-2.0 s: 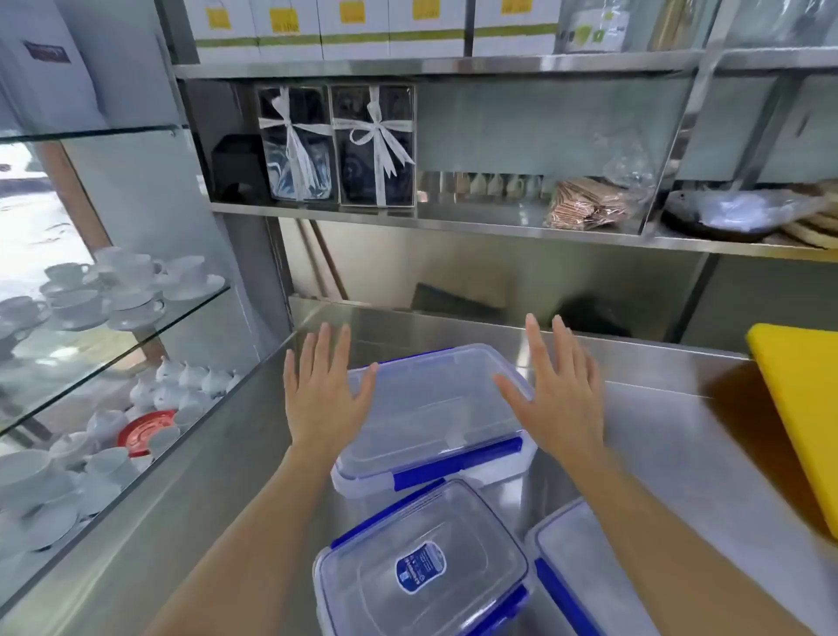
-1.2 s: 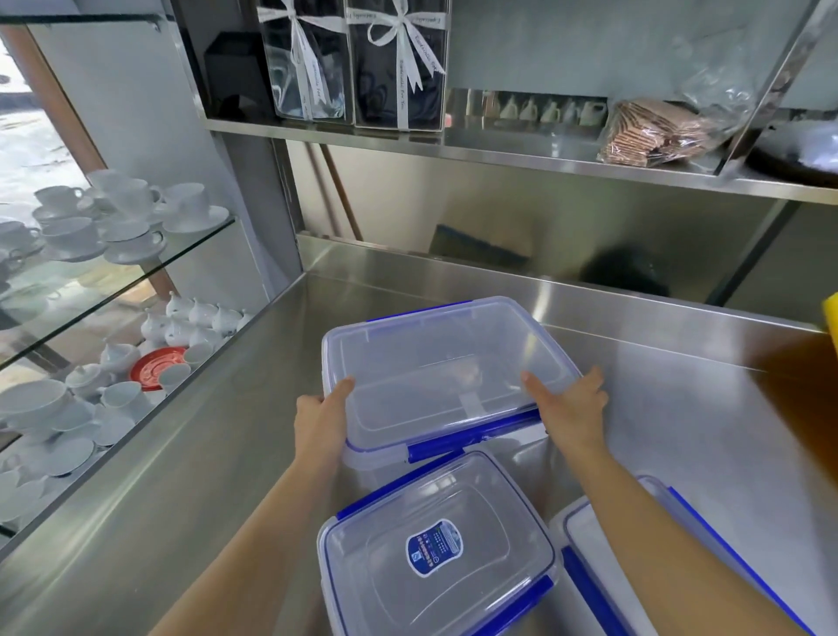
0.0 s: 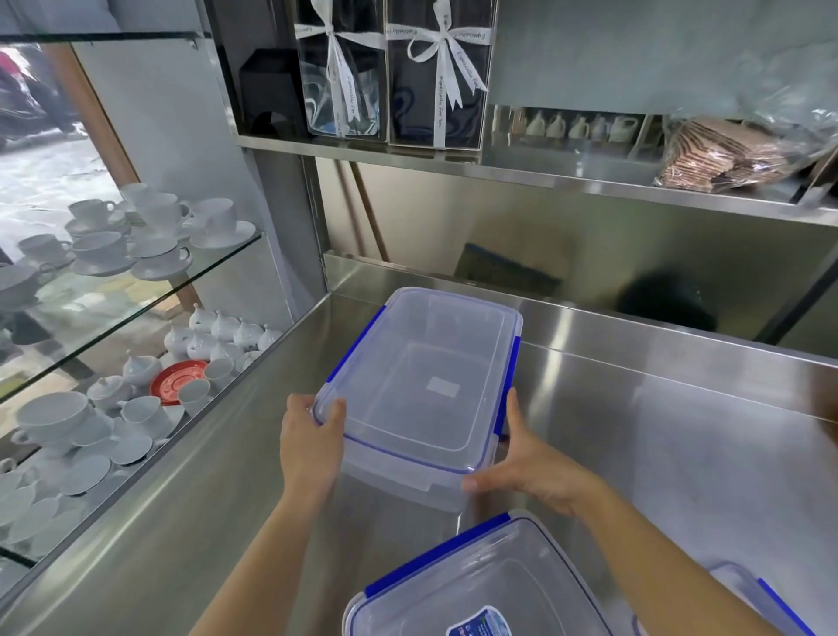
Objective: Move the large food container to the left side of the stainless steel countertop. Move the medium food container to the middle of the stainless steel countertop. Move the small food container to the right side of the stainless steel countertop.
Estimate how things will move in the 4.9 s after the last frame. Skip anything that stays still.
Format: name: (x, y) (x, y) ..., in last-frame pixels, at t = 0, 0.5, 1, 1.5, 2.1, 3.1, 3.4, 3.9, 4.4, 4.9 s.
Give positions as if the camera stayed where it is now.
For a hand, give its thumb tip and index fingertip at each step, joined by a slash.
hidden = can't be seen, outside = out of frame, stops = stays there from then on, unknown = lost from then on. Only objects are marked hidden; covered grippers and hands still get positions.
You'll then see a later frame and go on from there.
large clear container with blue clips: (422, 384) (401, 353) (395, 348) stops
clear container with blue lid label: (478, 606) (478, 606) (478, 606) (472, 620) (506, 572) (555, 377) stops
smaller unlabeled clear container with blue clips: (744, 606) (744, 606) (744, 606) (744, 606) (744, 606) (744, 606) (744, 606) (744, 606) outside outside
left hand: (335, 396)/(324, 404) (341, 371)/(295, 354) (424, 421)/(407, 418) (470, 519)/(446, 557) (474, 580)/(441, 535) (525, 417)/(507, 363) (522, 409)/(499, 366) (637, 553)/(580, 482) outside/(621, 620) outside/(678, 596)
right hand: (456, 483)/(498, 385) (425, 420)/(457, 358) (482, 467)/(508, 437) (508, 520)/(526, 511) (543, 577)/(550, 563) (556, 436)/(582, 376) (564, 425)/(585, 395) (648, 534)/(666, 489) (742, 625)/outside outside/(779, 609)

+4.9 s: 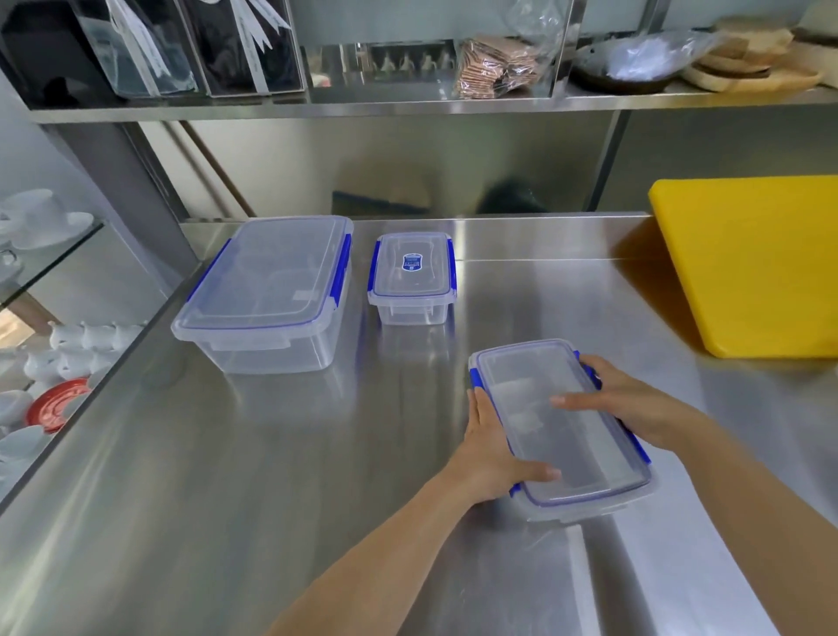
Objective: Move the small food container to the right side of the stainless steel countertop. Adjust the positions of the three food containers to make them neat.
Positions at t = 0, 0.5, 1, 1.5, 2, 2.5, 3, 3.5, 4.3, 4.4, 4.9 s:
clear container with blue lid label: (412, 273) (412, 273) (412, 273) (412, 273) (412, 273) (412, 273) (420, 272) (455, 269) (448, 271) stops
smaller unlabeled clear container with blue clips: (557, 424) (562, 370) (526, 285) (518, 268) (576, 270) (603, 270) stops
left hand: (560, 471)/(499, 381) (572, 447)/(517, 356) (523, 324)/(499, 289) (526, 299)/(488, 270) (565, 281)/(541, 275) (533, 264)/(516, 254) (410, 276)/(380, 273) (450, 274)/(422, 269) (414, 256)/(398, 247) (354, 234)/(346, 230) (220, 297)/(191, 306)
right hand: (546, 402)/(552, 364) (572, 415)/(573, 345) (545, 300)/(557, 292) (537, 268)/(549, 262) (603, 273)/(616, 266) (623, 271)/(651, 259) (450, 276)/(468, 266) (480, 271)/(481, 261) (470, 256)/(483, 248) (430, 260)/(438, 247) (299, 303)/(330, 277)

